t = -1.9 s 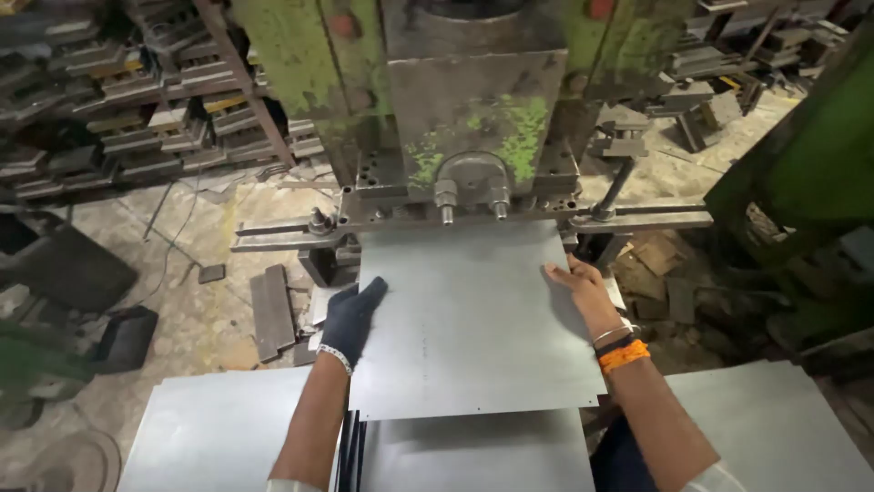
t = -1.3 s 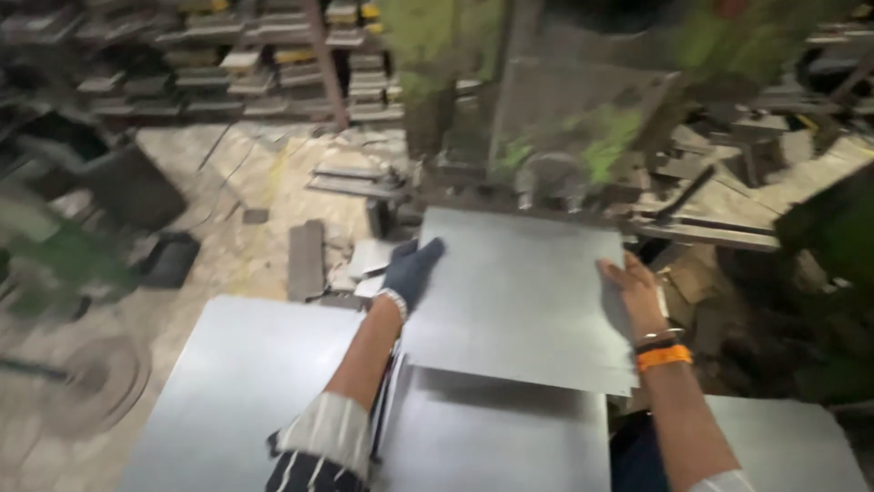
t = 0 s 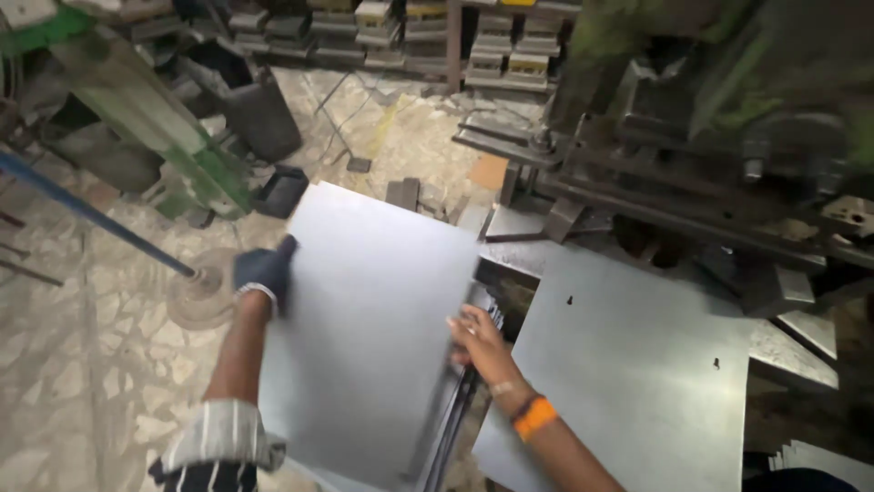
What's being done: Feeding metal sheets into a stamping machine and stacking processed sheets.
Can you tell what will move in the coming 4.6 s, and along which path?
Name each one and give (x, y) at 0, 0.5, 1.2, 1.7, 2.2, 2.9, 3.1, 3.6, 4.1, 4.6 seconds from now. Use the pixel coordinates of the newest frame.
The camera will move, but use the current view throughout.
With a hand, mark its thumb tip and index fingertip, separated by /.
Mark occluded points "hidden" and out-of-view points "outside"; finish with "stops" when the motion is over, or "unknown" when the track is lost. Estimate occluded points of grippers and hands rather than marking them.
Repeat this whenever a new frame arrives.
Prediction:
notched grey metal sheet: (369, 335) (660, 341) (679, 270) (669, 272) (668, 273) (640, 409) stops
notched grey metal sheet: hidden (390, 316) (390, 316) (390, 316) (390, 316) (390, 316) (390, 316) (355, 373) (604, 359) (681, 313)
left hand: (294, 239)/(276, 276) (546, 305)/(533, 283) (588, 220)/(570, 216) (581, 213)/(565, 212) (595, 208)/(573, 201) (507, 290)/(500, 276) (452, 285)/(447, 275) (296, 289)/(295, 274) (485, 239)/(486, 242) (573, 259)/(559, 234)
right hand: (451, 319)/(465, 307) (765, 350)/(781, 331) (767, 248)/(775, 250) (767, 254)/(771, 263) (768, 245)/(766, 244) (676, 351)/(711, 318) (542, 322)/(551, 296) (455, 328)/(475, 305) (703, 352)/(703, 354) (775, 280)/(793, 306)

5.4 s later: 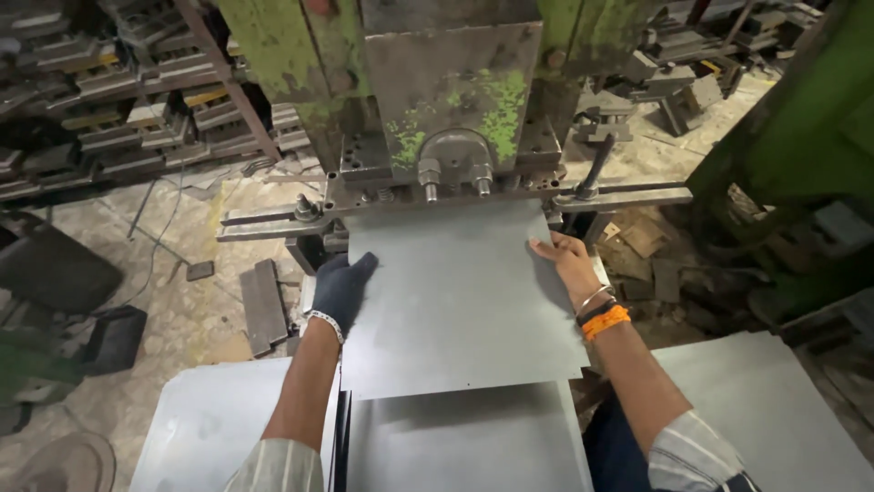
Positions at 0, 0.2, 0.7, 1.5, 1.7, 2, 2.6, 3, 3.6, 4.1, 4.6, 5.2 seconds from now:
notched grey metal sheet: (457, 291) (454, 289) (453, 295) (412, 429) (412, 429) (412, 429) (412, 429) (412, 429) (412, 429) (412, 429) (412, 429) hidden
notched grey metal sheet: (221, 430) (221, 430) (221, 430) (221, 430) (221, 430) outside (311, 416) (456, 335) (462, 284) (461, 286) (465, 307) (459, 415)
left hand: (376, 261)/(365, 263) (372, 259)/(362, 260) (374, 257)/(362, 258) (305, 360)/(298, 339) (256, 384)/(235, 369) (152, 424)/(105, 460) (207, 354)/(220, 353) (371, 351)/(370, 339) (390, 269)/(373, 278) (383, 268)/(373, 269) (393, 294)/(371, 269) (301, 355)/(285, 334)
right hand: (529, 242)/(533, 239) (526, 240)/(531, 238) (525, 240)/(528, 238) (452, 367)/(451, 333) (321, 410)/(316, 383) (272, 451)/(267, 415) (391, 394)/(398, 359) (534, 315)/(541, 293) (536, 241)/(539, 232) (535, 243)/(540, 240) (543, 272)/(551, 241) (369, 377)/(367, 344)

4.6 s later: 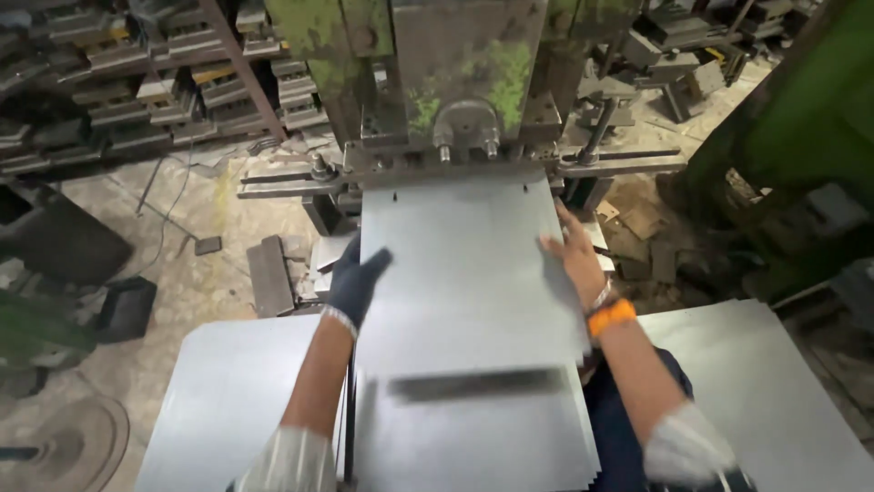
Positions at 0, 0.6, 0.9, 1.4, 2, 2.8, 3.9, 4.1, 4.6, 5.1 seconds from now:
notched grey metal sheet: (467, 271) (459, 372) (459, 372) (459, 372) (459, 372) (459, 372) (459, 372) (459, 372) (459, 372) hidden
notched grey metal sheet: (243, 407) (243, 407) (246, 440) (239, 406) (475, 308) (470, 252) (472, 259) (475, 260) (468, 283) (476, 390)
left hand: (397, 252)/(375, 230) (306, 315)/(290, 293) (194, 392)/(126, 420) (127, 376)/(136, 355) (395, 331)/(387, 324) (394, 240)/(382, 243) (394, 242)/(382, 245) (394, 241)/(383, 240) (403, 281)/(380, 256) (294, 324)/(289, 312)
right hand: (545, 238)/(553, 208) (372, 334)/(371, 304) (296, 385)/(310, 344) (283, 357)/(301, 331) (547, 257)/(556, 240) (538, 208)/(538, 200) (547, 209)/(550, 207) (544, 208)/(546, 207) (546, 255)/(550, 223) (433, 326)/(435, 297)

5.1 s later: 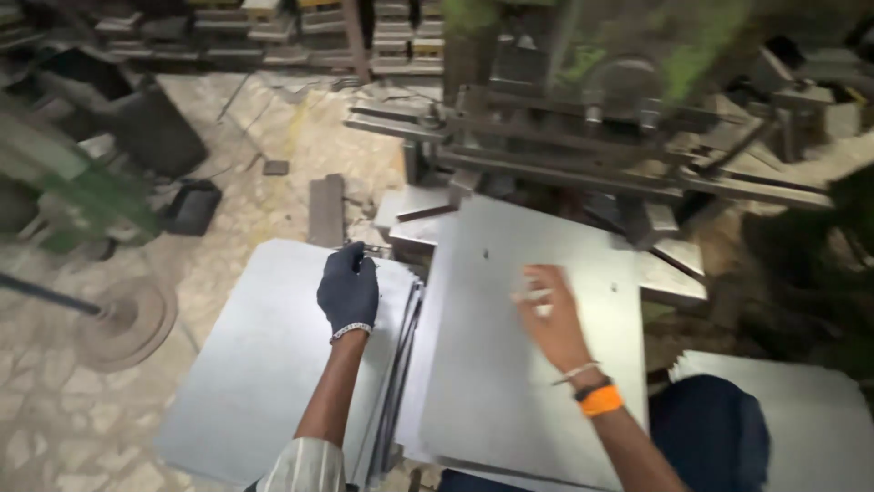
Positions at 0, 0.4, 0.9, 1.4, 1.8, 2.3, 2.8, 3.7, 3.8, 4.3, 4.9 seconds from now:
notched grey metal sheet: (284, 362) (299, 356) (404, 301) (578, 246) (590, 221) (586, 215) (573, 232) (581, 344) stops
notched grey metal sheet: hidden hidden (313, 313) (313, 313) (313, 313) (313, 313) (313, 313) (304, 354) (289, 355) (413, 307) (566, 239)
left hand: (367, 261)/(364, 248) (233, 293)/(197, 317) (310, 248)/(314, 251) (478, 233)/(468, 221) (498, 196)/(478, 196) (489, 186)/(474, 190) (488, 189)/(469, 187) (256, 289)/(202, 305) (233, 289)/(193, 318) (327, 254)/(325, 260) (492, 212)/(476, 198)
right hand: (514, 300)/(523, 270) (378, 323)/(366, 303) (501, 305)/(515, 275) (676, 247)/(678, 242) (662, 204)/(662, 196) (659, 200)/(658, 194) (646, 208)/(646, 199) (377, 327)/(365, 300) (374, 331)/(360, 307) (493, 315)/(496, 293) (655, 214)/(655, 206)

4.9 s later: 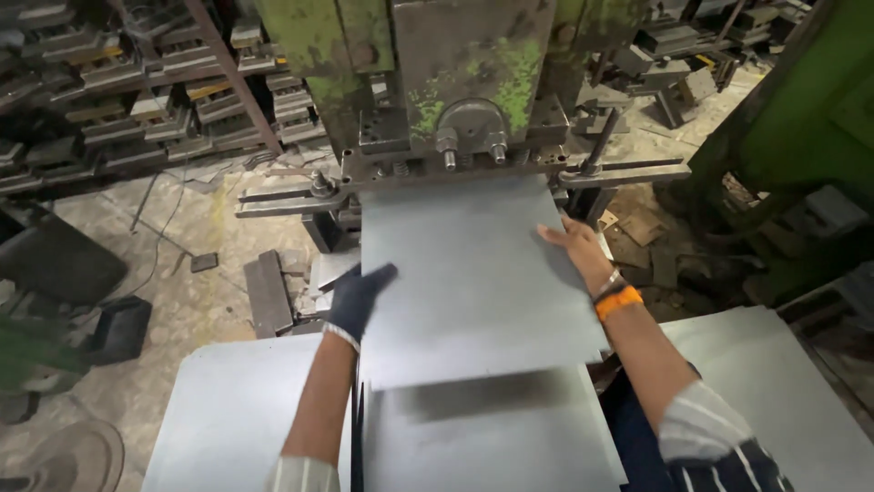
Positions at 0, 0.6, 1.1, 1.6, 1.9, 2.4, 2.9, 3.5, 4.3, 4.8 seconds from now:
notched grey metal sheet: (471, 276) (467, 260) (451, 275) (420, 380) stops
notched grey metal sheet: (239, 417) (239, 417) (239, 417) (239, 417) (213, 478) (208, 471) (205, 449) (462, 322) (473, 268) (471, 275)
left hand: (394, 269)/(380, 258) (393, 245)/(379, 243) (377, 249)/(367, 248) (312, 333)/(292, 322) (184, 417)/(131, 454) (190, 411)/(130, 431) (100, 399)/(98, 441) (383, 334)/(378, 319) (394, 252)/(384, 254) (393, 250)/(385, 253)
right hand: (547, 230)/(547, 221) (523, 216)/(530, 213) (518, 221)/(525, 218) (411, 333)/(415, 292) (303, 413)/(298, 383) (297, 436)/(301, 406) (324, 404)/(321, 386) (547, 303)/(552, 279) (539, 229)/(541, 220) (537, 229)/(541, 220)

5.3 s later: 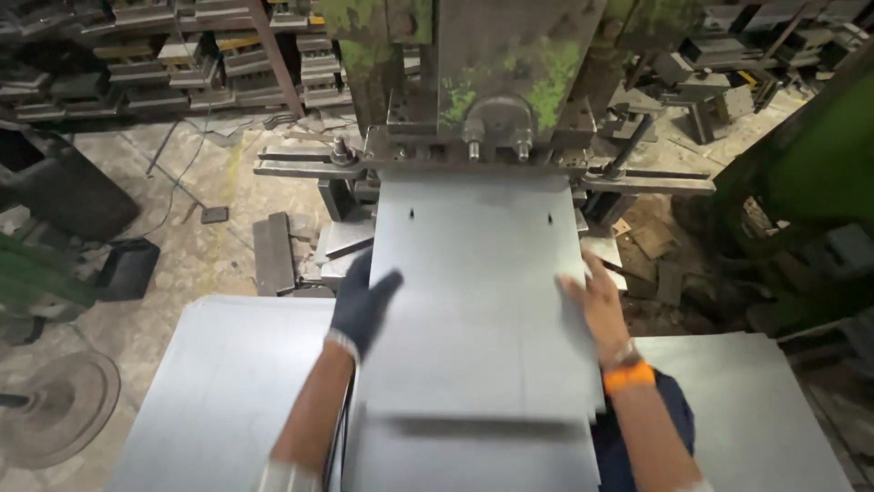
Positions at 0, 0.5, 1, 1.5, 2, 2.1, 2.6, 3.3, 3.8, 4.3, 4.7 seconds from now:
notched grey metal sheet: (478, 287) (447, 369) (447, 369) (447, 369) (447, 369) (447, 369) (447, 369) (447, 369) (447, 369) (447, 369) hidden
notched grey metal sheet: (232, 394) (232, 394) (230, 443) (233, 423) (195, 402) (238, 384) (472, 308) (475, 251) (476, 249) (480, 256) (467, 349)
left hand: (414, 277)/(390, 251) (325, 315)/(318, 299) (180, 366)/(148, 388) (161, 378)/(121, 415) (82, 353)/(82, 384) (122, 336)/(126, 364) (390, 314)/(377, 294) (396, 223)/(386, 223) (397, 219)/(388, 222) (408, 219)/(395, 218) (381, 343)/(365, 305)
right hand: (574, 275)/(577, 248) (467, 331)/(466, 297) (290, 404)/(280, 386) (305, 440)/(302, 400) (305, 388)/(318, 344) (343, 368)/(351, 346) (557, 306)/(560, 280) (558, 224)/(562, 220) (545, 220)/(550, 222) (556, 224)/(561, 203) (560, 346)/(570, 308)

